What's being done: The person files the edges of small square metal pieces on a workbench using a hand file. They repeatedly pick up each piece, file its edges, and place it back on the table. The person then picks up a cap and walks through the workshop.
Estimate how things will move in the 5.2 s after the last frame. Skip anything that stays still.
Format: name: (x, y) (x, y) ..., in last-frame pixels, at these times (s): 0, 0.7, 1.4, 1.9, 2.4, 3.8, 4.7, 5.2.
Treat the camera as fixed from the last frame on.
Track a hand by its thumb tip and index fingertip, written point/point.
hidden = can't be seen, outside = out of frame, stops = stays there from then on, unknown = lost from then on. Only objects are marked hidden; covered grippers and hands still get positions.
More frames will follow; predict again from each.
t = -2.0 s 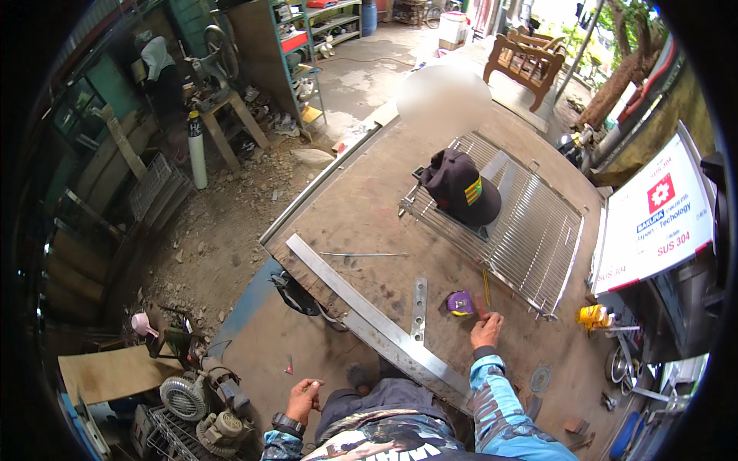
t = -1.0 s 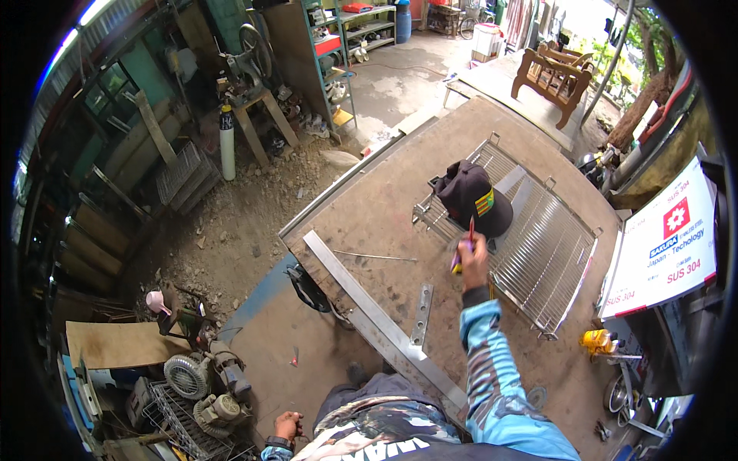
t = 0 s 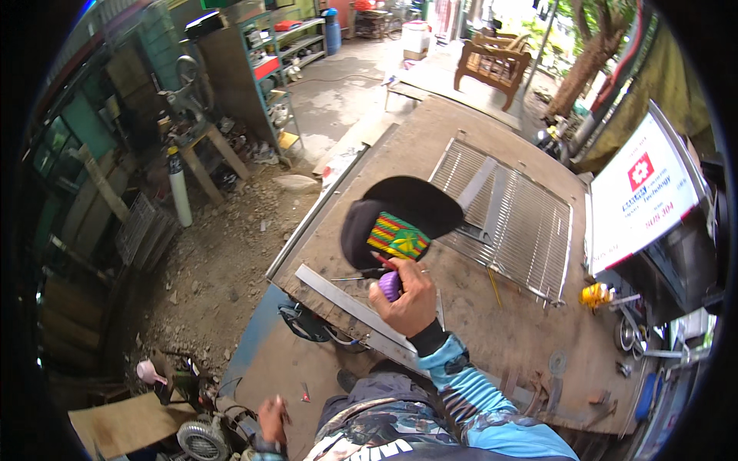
black cap with colorful patch: (395, 226) (350, 284) (330, 295) (298, 362) (287, 435) (215, 429) (75, 331) (54, 321)
purple and yellow tape measure: (390, 285) (473, 264) (485, 247) (494, 234) (512, 203) (193, 258) (91, 271) (70, 274)
red pencil: (384, 262) (487, 238) (476, 234) (492, 216) hidden hidden hidden hidden
steel try square with black handle: (492, 219) (492, 219) (486, 205) (481, 206) (461, 206) (173, 280) (83, 273) (66, 286)
small square metal pieces: hidden hidden hidden hidden hidden (222, 434) (84, 341) (60, 332)
left hand: (278, 402)/(282, 404) (327, 306)/(321, 320) (298, 315)/(293, 312) (265, 385)/(266, 384) (272, 440)/(277, 444) (227, 424)/(227, 434) (82, 334)/(86, 335) (59, 338)/(57, 327)
right hand: (372, 286)/(386, 264) (472, 244)/(470, 244) (456, 243)/(465, 229) (477, 230)/(484, 219) (539, 192)/(511, 186) (178, 243)/(184, 257) (85, 255)/(87, 259) (66, 275)/(68, 280)

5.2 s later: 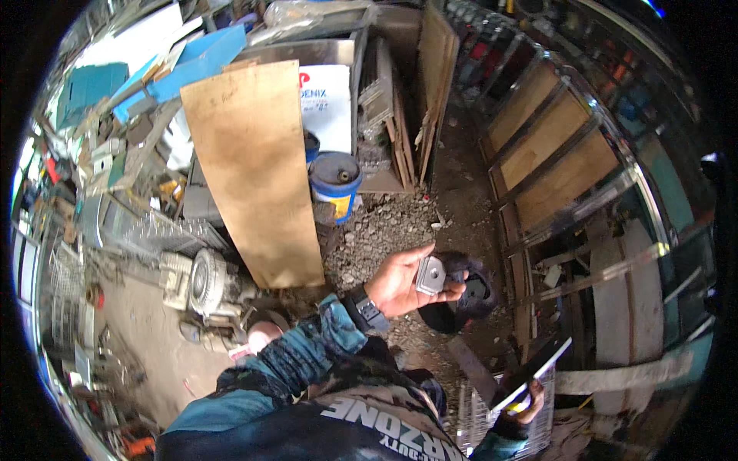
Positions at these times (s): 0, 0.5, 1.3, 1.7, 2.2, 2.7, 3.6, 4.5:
black cap with colorful patch: (461, 293) (465, 221) (497, 134) (487, 105) (471, 61) (458, 42) (443, 22) (407, 18)
purple and yellow tape measure: (519, 402) (558, 270) (549, 130) (527, 94) (504, 55) (481, 33) (461, 21) hidden
steel try square with black handle: (502, 390) (545, 259) (540, 127) (521, 92) (496, 55) (478, 32) (450, 18) (432, 5)
left hand: (425, 249)/(457, 270) (462, 209)/(457, 212) (494, 130)/(489, 133) (484, 104)/(480, 106) (470, 60)/(467, 64) (455, 40)/(454, 44) (442, 18)/(440, 20) (407, 17)/(404, 18)
right hand: (533, 388)/(526, 375) (558, 252)/(555, 247) (546, 122)/(541, 123) (527, 88)/(522, 90) (501, 51)/(498, 55) (480, 30)/(478, 32) (460, 19)/(459, 20) (434, 5)/(432, 7)

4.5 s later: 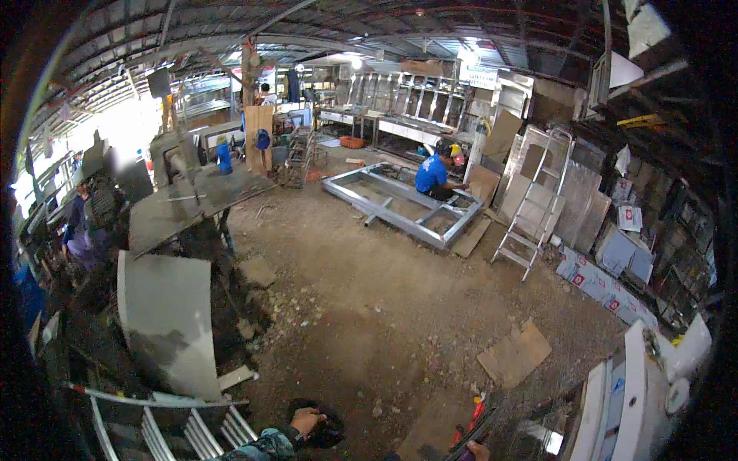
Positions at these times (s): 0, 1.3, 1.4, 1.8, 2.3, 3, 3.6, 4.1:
black cap with colorful patch: (321, 426) (320, 191) (316, 182) (297, 166) (263, 161) (230, 137) (199, 127) (191, 117)
purple and yellow tape measure: hidden (347, 188) (340, 192) (315, 168) (298, 151) (253, 137) (226, 139) (209, 138)
red pencil: hidden (343, 182) (336, 184) (310, 162) hidden hidden hidden (209, 136)
steel try square with black handle: (470, 436) (338, 184) (332, 187) (306, 165) (294, 149) (250, 139) (224, 140) (206, 137)
small square metal pieces: hidden (326, 194) (323, 184) (291, 170) hidden hidden hidden hidden
left hand: (327, 420)/(320, 416) (323, 191)/(322, 195) (322, 183)/(320, 185) (297, 169)/(291, 171) (264, 161)/(260, 160) (226, 138)/(226, 134) (196, 126)/(197, 124) (187, 115)/(188, 112)
right hand: (475, 441)/(463, 440) (339, 182)/(335, 187) (333, 186)/(329, 191) (310, 164)/(308, 168) (295, 150)/(295, 152) (249, 136)/(248, 139) (224, 137)/(223, 139) (206, 136)/(206, 139)

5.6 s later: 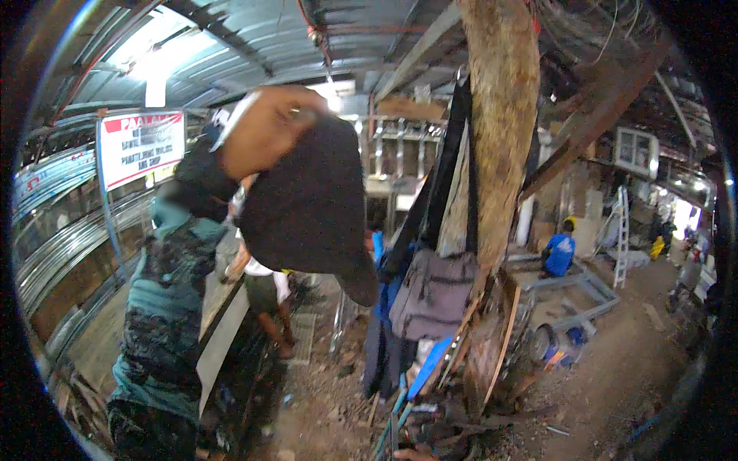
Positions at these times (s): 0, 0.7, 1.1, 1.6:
black cap with colorful patch: (311, 207) (518, 138) (509, 137) (490, 309)
steel try square with black handle: (393, 436) hidden hidden outside
left hand: (311, 125)/(328, 112) (478, 78)/(481, 71) (472, 84)/(481, 81) (483, 121)/(477, 106)
right hand: (402, 456)/(393, 448) (409, 458)/(410, 452) outside outside

